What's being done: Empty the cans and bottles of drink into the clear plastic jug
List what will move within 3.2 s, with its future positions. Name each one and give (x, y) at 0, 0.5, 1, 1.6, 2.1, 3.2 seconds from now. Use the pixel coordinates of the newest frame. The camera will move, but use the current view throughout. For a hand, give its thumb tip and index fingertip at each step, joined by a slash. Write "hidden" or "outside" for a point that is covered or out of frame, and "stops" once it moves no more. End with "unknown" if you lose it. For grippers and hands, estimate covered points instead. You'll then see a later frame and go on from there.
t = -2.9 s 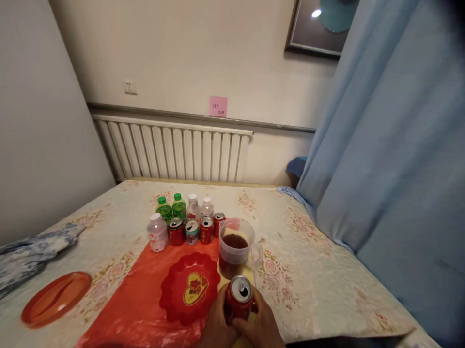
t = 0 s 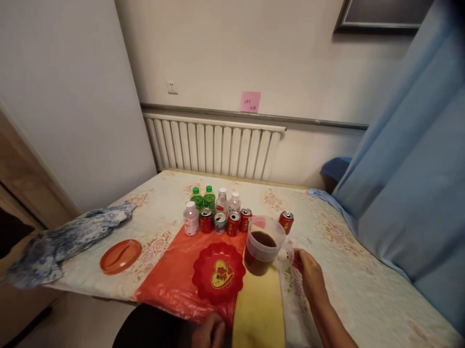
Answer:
clear plastic jug: (263, 246) (262, 248) (262, 249) (263, 248) (261, 247) (228, 239)
red scalloped plate: (219, 273) (220, 271) (215, 266) (188, 266) stops
right hand: (300, 250)/(289, 253) (290, 242)/(285, 259) (289, 243)/(287, 263) (289, 243)/(288, 264) (287, 243)/(287, 257) (250, 229)/(250, 242)

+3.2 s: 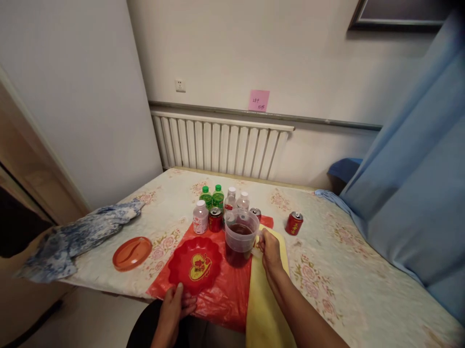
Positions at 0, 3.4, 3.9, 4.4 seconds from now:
yellow cloth: (266, 298) (274, 300) (274, 310) (272, 307)
right hand: (264, 229)/(263, 242) (281, 248)/(279, 251) (287, 291)/(284, 296) (285, 336)/(287, 342)

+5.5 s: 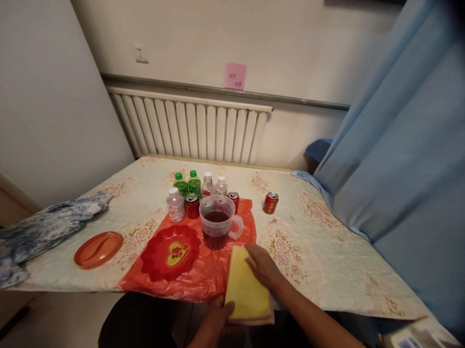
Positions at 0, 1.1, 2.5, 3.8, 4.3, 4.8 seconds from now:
yellow cloth: (247, 285) (252, 261) (249, 270) (251, 262) stops
left hand: (238, 301)/(236, 297) (241, 273)/(241, 270) (236, 278)/(236, 276) (222, 289)/(218, 289) (188, 221)/(191, 222) (200, 199)/(197, 195)
right hand: (249, 259)/(245, 249) (254, 234)/(256, 233) unknown

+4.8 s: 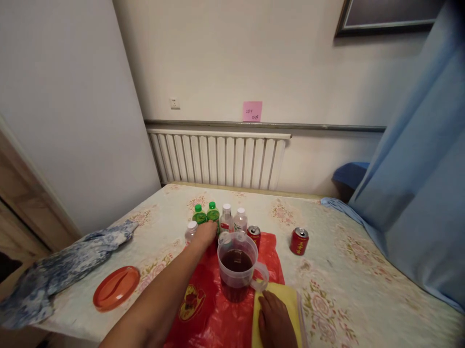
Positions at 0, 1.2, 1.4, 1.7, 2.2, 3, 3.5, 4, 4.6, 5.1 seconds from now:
clear plastic jug: (237, 266) (237, 266) (237, 266) (237, 266) (237, 266) (237, 266) (239, 268) (238, 269) (230, 273) (229, 276)
red can with black rim: hidden (203, 275) (206, 302) (226, 338) (236, 344) (198, 342) (181, 293) (188, 277) stops
left hand: (220, 233)/(217, 228) (199, 259)/(198, 262) (196, 286)/(199, 289) (216, 318)/(217, 320) outside/(220, 318) outside/(189, 320) (180, 310)/(172, 281) (183, 293)/(182, 267) (182, 294)/(182, 264) (183, 295)/(183, 263)
right hand: (265, 313)/(259, 299) (265, 317)/(260, 308) (249, 340)/(249, 318) outside/(232, 312) outside/(242, 310) (272, 277)/(275, 268) (261, 268)/(261, 288) (252, 273)/(259, 289) (240, 258)/(250, 271) (235, 247)/(245, 266)

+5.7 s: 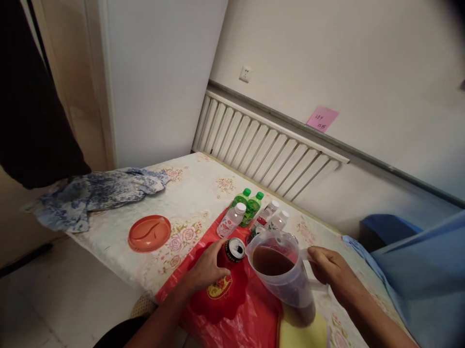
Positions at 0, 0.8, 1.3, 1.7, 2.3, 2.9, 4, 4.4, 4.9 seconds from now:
right hand: (306, 247)/(319, 270) (298, 245)/(313, 265) (298, 244)/(312, 264) stops

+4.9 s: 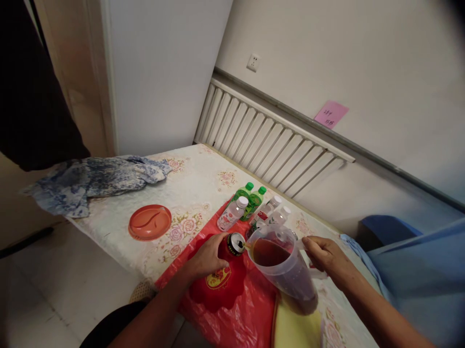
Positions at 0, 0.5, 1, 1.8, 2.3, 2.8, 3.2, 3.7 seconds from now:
clear plastic jug: (282, 267) (282, 267) (279, 266) (280, 254) (279, 254) (280, 258) (284, 257) (284, 257)
red can with black rim: (232, 247) (233, 248) (233, 247) (231, 245) (231, 246) (231, 251) (242, 277) (299, 333)
left hand: (224, 262)/(232, 235) (224, 263)/(231, 236) (225, 262)/(232, 233) (226, 259)/(231, 229) (226, 259)/(231, 230) (227, 267)/(231, 236) (238, 299)/(241, 257) outside/(296, 306)
right hand: (301, 239)/(314, 258) (301, 239)/(313, 258) (300, 242)/(314, 261) (317, 247)/(320, 271) (313, 255)/(311, 274) (328, 272)/(316, 271) (282, 323)/(281, 297) outside/(303, 312)

